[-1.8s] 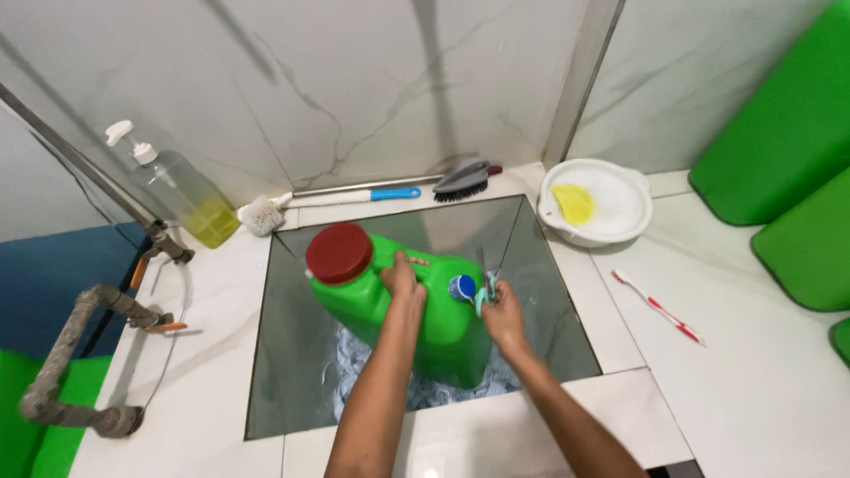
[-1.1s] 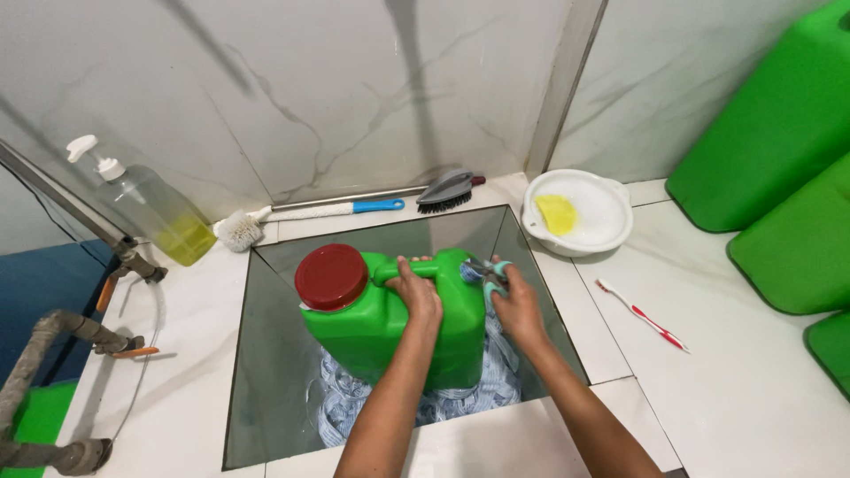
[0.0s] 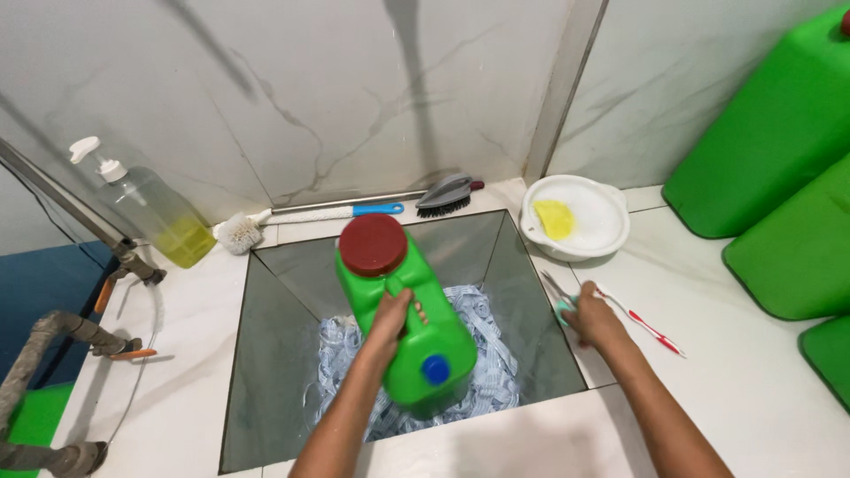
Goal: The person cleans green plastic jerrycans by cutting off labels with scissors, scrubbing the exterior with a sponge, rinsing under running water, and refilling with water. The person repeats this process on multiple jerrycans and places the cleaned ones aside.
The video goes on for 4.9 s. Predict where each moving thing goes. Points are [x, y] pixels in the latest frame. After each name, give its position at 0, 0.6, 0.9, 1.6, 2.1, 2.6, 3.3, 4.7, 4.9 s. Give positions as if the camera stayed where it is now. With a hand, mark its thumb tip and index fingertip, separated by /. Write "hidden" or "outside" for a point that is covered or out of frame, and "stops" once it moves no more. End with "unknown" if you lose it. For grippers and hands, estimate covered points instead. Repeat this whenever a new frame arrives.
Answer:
green plastic jerrycan: [408, 323] [427, 318] [430, 316] [416, 332] [384, 330] [362, 345] [356, 343] [378, 338] [379, 342]
teal-handled scissors: [562, 300] [593, 318] stops
yellow sponge: [554, 219] [545, 210] [426, 252] [409, 247] [397, 272] [385, 297] [398, 362] [395, 249] [415, 251]
large red screw cap: [372, 244] [465, 249] [469, 236] [451, 273] [350, 256] [286, 289] [281, 291] [322, 370] [319, 382]
left hand: [413, 292]/[413, 293] [435, 292]/[413, 286] [440, 282]/[419, 280] [417, 315]/[390, 316] [351, 309]/[334, 321] [296, 324]/[288, 345] [291, 328]/[284, 354] [373, 300]/[357, 281] [376, 300]/[358, 293]
right hand: [562, 311]/[581, 301] [538, 212]/[546, 192] [451, 250]/[448, 226] [420, 237]/[423, 246] [361, 364]/[355, 360] [386, 303]/[378, 293] [402, 366]/[401, 344] [398, 245]/[403, 240] [403, 246]/[404, 260]

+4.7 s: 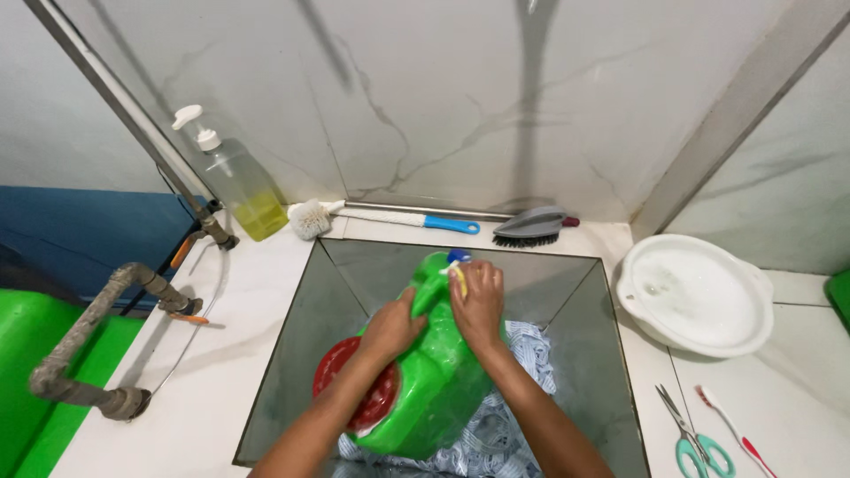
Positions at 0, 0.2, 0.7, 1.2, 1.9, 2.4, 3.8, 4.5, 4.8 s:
green plastic jerrycan: [418, 365] [418, 372] [424, 370] [411, 353] [440, 353] [451, 364] [423, 371] [425, 352] [445, 336]
yellow sponge: [460, 280] [481, 286] [465, 300] [460, 316] [579, 302] [676, 290] stops
large red screw cap: [355, 382] [347, 397] [334, 368] [341, 387] [393, 390] [510, 321] [443, 288] [440, 263] [495, 285]
left hand: [423, 322]/[412, 297] [426, 326]/[409, 311] [442, 366]/[423, 348] [392, 288]/[373, 285] [457, 304]/[438, 286] [444, 298]/[426, 284] [420, 339]/[400, 316] [406, 298]/[396, 280] [457, 287]/[439, 256]
right hand: [464, 273]/[470, 267] [469, 273]/[467, 288] [469, 290]/[455, 297] [447, 325]/[459, 298] [453, 343]/[447, 329] [590, 265]/[598, 244] [426, 211]/[427, 227] [426, 211]/[419, 220] [421, 208]/[417, 216]

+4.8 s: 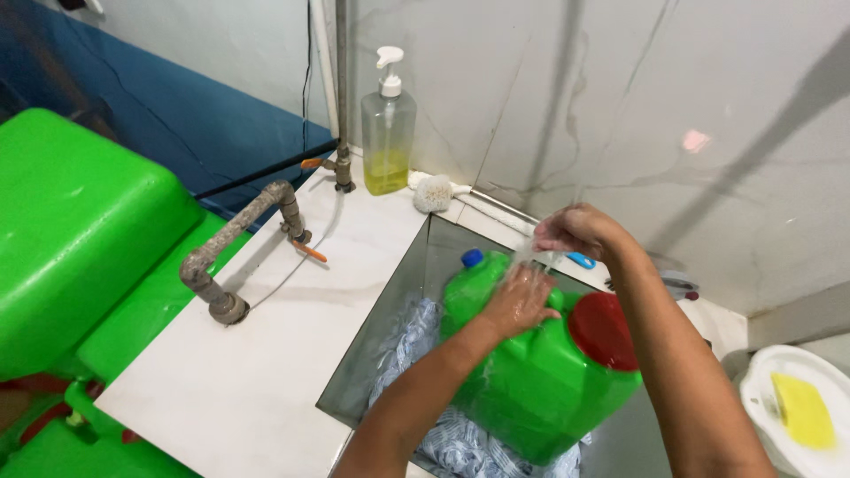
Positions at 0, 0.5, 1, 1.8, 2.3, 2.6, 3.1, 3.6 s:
green plastic jerrycan: [534, 358] [533, 356] [500, 361] [488, 367] [534, 364] [543, 382] [547, 381] [556, 400]
large red screw cap: [607, 331] [603, 321] [541, 274] [507, 271] [609, 329] [617, 349] [611, 326] [629, 399]
left hand: [564, 316]/[554, 279] [553, 299]/[558, 276] [500, 307]/[485, 300] [475, 310]/[462, 295] [559, 326]/[539, 300] [547, 370]/[546, 346] [558, 365]/[558, 358] [549, 371]/[555, 362]
right hand: [548, 224]/[542, 231] [550, 225]/[540, 235] [548, 222]/[540, 226] [551, 235]/[532, 236] [561, 252]/[580, 249] [575, 333]/[601, 306] [568, 318]/[597, 281] [594, 365]/[587, 363]

